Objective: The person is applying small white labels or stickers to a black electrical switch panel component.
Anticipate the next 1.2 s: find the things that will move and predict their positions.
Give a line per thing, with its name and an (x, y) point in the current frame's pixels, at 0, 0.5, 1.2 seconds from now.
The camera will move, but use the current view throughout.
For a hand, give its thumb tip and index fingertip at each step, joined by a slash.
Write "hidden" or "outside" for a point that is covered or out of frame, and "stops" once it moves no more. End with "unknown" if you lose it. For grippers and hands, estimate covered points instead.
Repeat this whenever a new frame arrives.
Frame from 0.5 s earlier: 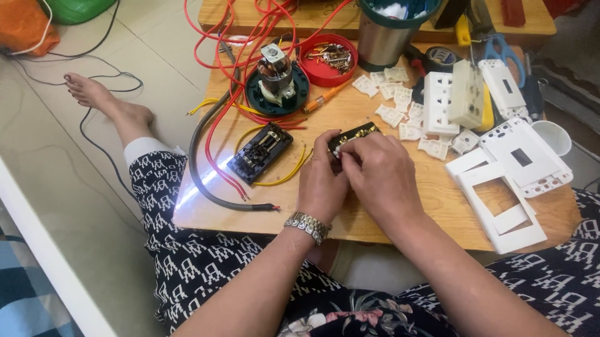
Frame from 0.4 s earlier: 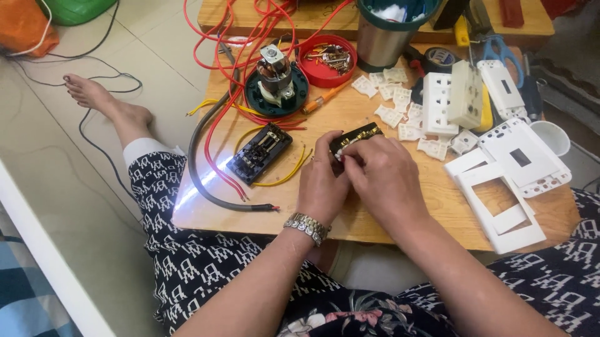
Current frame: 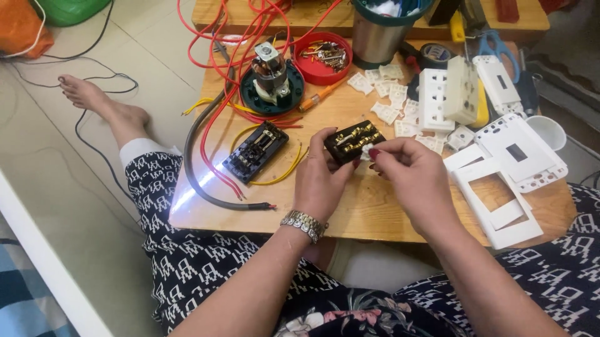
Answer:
small white plastic piece: (367, 152) (349, 158) (361, 152)
right hand: (376, 159)/(370, 152) (358, 164)/(352, 156) (368, 155)/(368, 151)

